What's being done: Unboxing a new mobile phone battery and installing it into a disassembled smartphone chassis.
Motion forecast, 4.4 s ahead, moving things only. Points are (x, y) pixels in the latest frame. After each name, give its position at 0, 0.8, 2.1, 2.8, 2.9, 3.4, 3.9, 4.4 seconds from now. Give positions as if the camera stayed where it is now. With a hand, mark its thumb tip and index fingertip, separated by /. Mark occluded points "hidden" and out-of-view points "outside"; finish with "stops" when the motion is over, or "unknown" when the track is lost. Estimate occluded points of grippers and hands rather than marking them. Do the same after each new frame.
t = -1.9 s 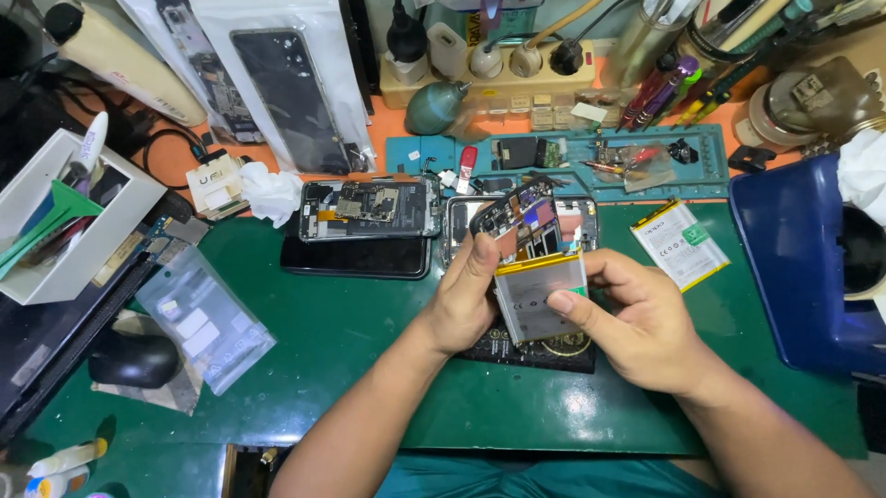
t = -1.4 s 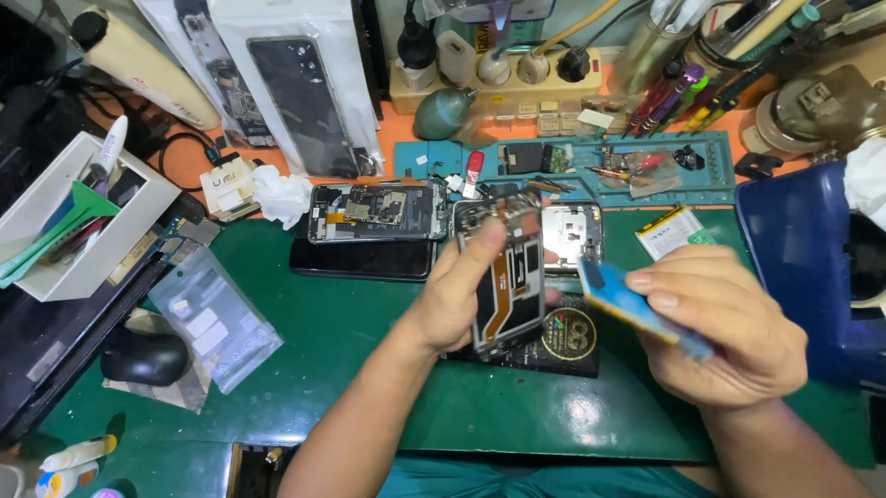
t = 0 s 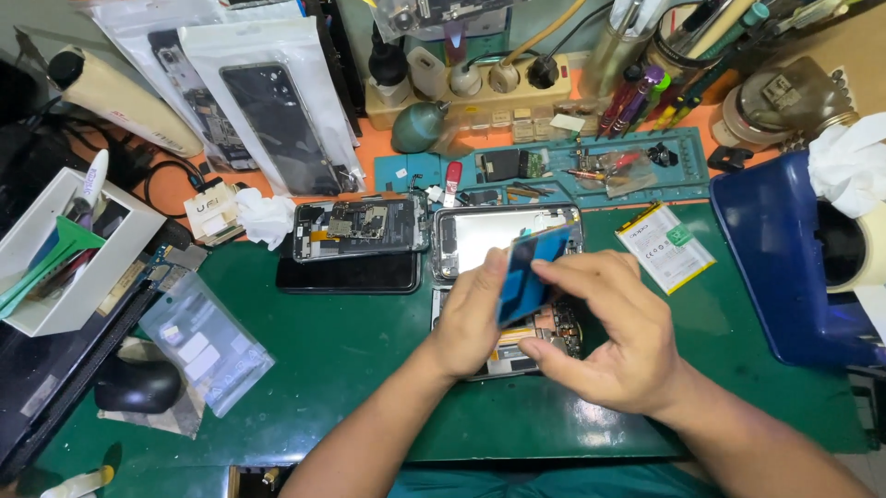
silver phone battery with yellow edge and green sticker: (533, 274) (549, 299) (490, 247) (489, 241) (503, 247) (674, 189) (695, 163) (678, 180)
open smartphone chassis with copper-shielded board: (509, 336) (509, 336) (509, 336) (509, 336) (509, 336) (509, 336) (521, 330) (502, 238)
blue translucent protective film: (532, 275) (556, 293) (659, 298) (667, 284) stops
left hand: (497, 252)/(559, 254) (518, 252)/(582, 286) (505, 257)/(534, 233) (464, 236)/(490, 189) (508, 261)/(491, 196) (527, 360)/(527, 269) (512, 380)/(539, 285) (485, 242)/(483, 190)
right hand: (521, 345)/(543, 266) (569, 276)/(565, 271) (656, 261)/(637, 254) (621, 237)/(637, 211) (599, 266)/(611, 221) (677, 211)/(714, 183) (713, 188)/(737, 167) (708, 201)/(705, 180)

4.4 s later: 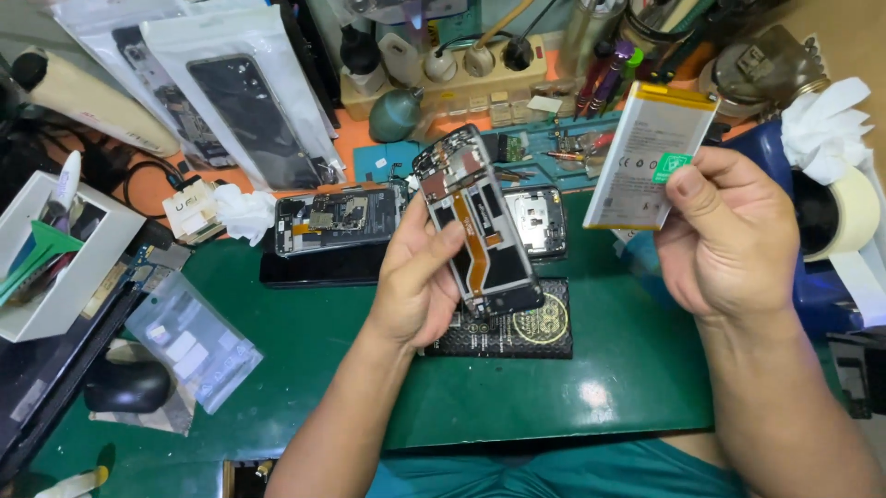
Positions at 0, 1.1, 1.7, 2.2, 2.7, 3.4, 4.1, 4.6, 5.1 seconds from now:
silver phone battery with yellow edge and green sticker: (651, 158) (510, 249) stops
open smartphone chassis with copper-shielded board: (479, 224) (499, 224) stops
left hand: (461, 228)/(459, 177) (462, 262)/(484, 198) (468, 255)/(486, 203) (467, 258)/(487, 208) (485, 257)/(485, 194) (495, 255)/(490, 198) (498, 256)/(496, 205) (495, 258)/(494, 208) (478, 247)/(484, 207)
right hand: (681, 177)/(678, 157) (541, 248)/(546, 231) (540, 249)/(543, 232) (540, 249)/(543, 232) (541, 247)/(546, 229) (540, 248)/(552, 236) (536, 251)/(551, 242) (543, 265)/(549, 233) (539, 245)/(538, 217)

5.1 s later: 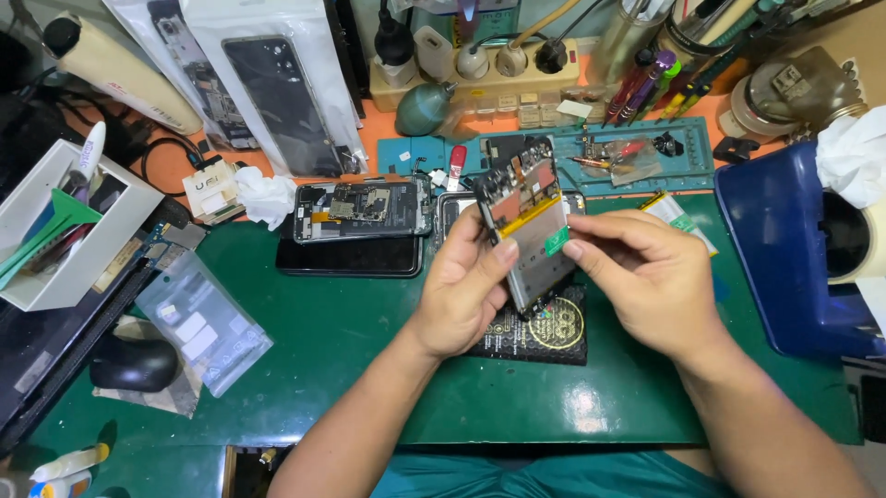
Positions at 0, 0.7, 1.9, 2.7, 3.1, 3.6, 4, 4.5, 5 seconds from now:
silver phone battery with yellow edge and green sticker: (537, 252) (550, 280) (540, 273) (564, 275) (549, 277) (546, 280) stops
open smartphone chassis with copper-shielded board: (526, 230) (519, 241) (521, 237) (541, 254) (542, 256) (542, 258) (542, 257) (545, 260) (549, 264)
left hand: (509, 247)/(516, 207) (527, 297)/(511, 192) (456, 229)/(545, 232) (474, 219)/(556, 219) (465, 220)/(552, 209) (460, 222)/(549, 217) (457, 225)/(546, 215) (466, 235)/(552, 219) (526, 283)/(555, 227)
right hand: (569, 249)/(569, 221) (573, 279)/(571, 244) (558, 274)/(566, 247) (585, 273)/(582, 246) (568, 270)/(579, 228) (563, 276)/(575, 233) (561, 277)/(574, 235) (557, 284)/(578, 236) (556, 281)/(577, 228)

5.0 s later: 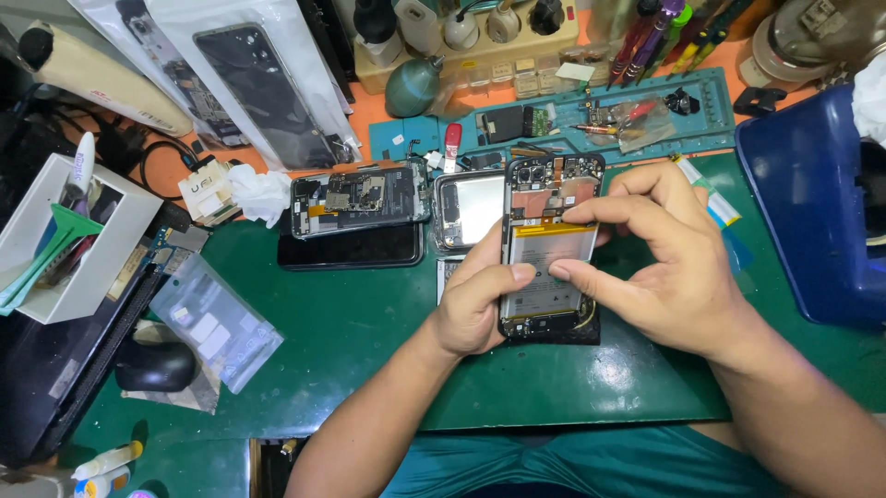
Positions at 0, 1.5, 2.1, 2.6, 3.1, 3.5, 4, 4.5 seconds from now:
open smartphone chassis with copper-shielded board: (550, 248) (561, 250) (543, 239) (558, 239) (541, 251) (546, 259) (555, 257) (556, 264)
left hand: (526, 270)/(556, 207) (566, 283)/(585, 225) (543, 273)/(553, 214) (559, 284)/(557, 212) (545, 288)/(549, 223) (550, 297)/(571, 248) (552, 296)/(564, 220) (549, 302)/(569, 231)
right hand: (557, 266)/(576, 208) (576, 258)/(590, 209) (590, 246)/(611, 176) (590, 223)/(600, 217) (579, 253)/(611, 202) (577, 261)/(590, 230) (582, 261)/(591, 225) (590, 271)/(604, 242)

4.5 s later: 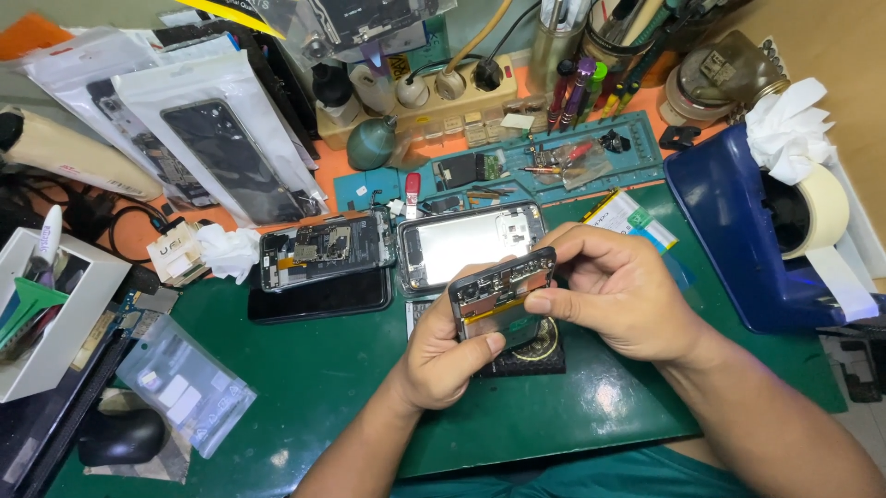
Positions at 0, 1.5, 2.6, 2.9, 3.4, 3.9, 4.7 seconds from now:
silver phone battery with yellow edge and green sticker: (501, 324) (482, 303) (482, 306) (486, 310) (495, 304) (496, 305) (466, 296)
open smartphone chassis with copper-shielded board: (503, 300) (479, 285) (487, 283) (490, 288) (498, 283) (500, 283) (455, 268)
left hand: (501, 336)/(512, 268) (484, 302)/(486, 243) (476, 317)/(481, 247) (482, 327)/(493, 262) (484, 319)/(503, 259) (485, 323)/(513, 262) (426, 283)/(439, 211)
right hand: (533, 304)/(542, 277) (507, 260)/(503, 250) (517, 283)/(526, 260) (526, 288)/(526, 264) (531, 275)/(537, 258) (536, 274)/(536, 254) (483, 304)/(481, 250)

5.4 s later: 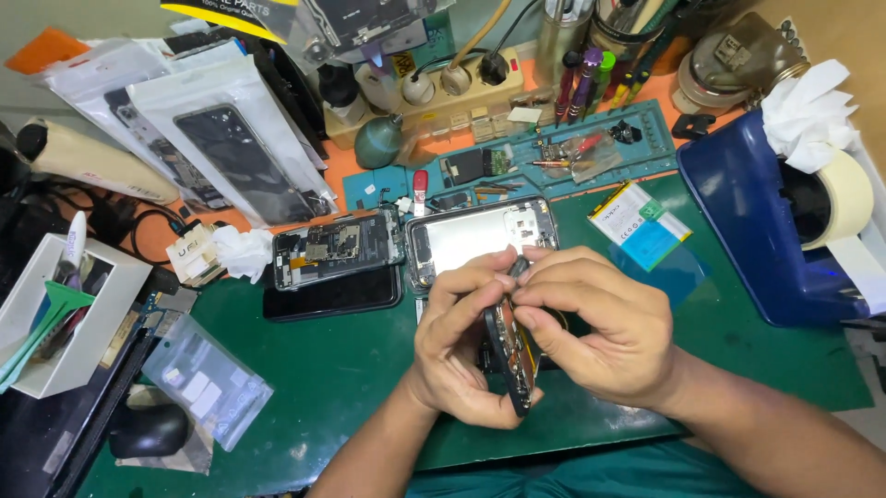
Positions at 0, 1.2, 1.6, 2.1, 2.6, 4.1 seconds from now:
silver phone battery with yellow edge and green sticker: (527, 354) (528, 352) (519, 351) (496, 342) (478, 335) (499, 314)
open smartphone chassis with copper-shielded board: (511, 346) (506, 351) (493, 334) (486, 320) (475, 317) (492, 294)
left hand: (534, 393)/(498, 287) (531, 397)/(492, 275) (475, 376)/(472, 240) (442, 308)/(490, 260) (432, 276)/(491, 247) (484, 285)/(478, 263)
right hand: (519, 313)/(517, 302) (530, 333)/(515, 300) (530, 317)/(509, 286) (523, 302)/(504, 271) (511, 303)/(492, 274) (523, 300)/(525, 294)

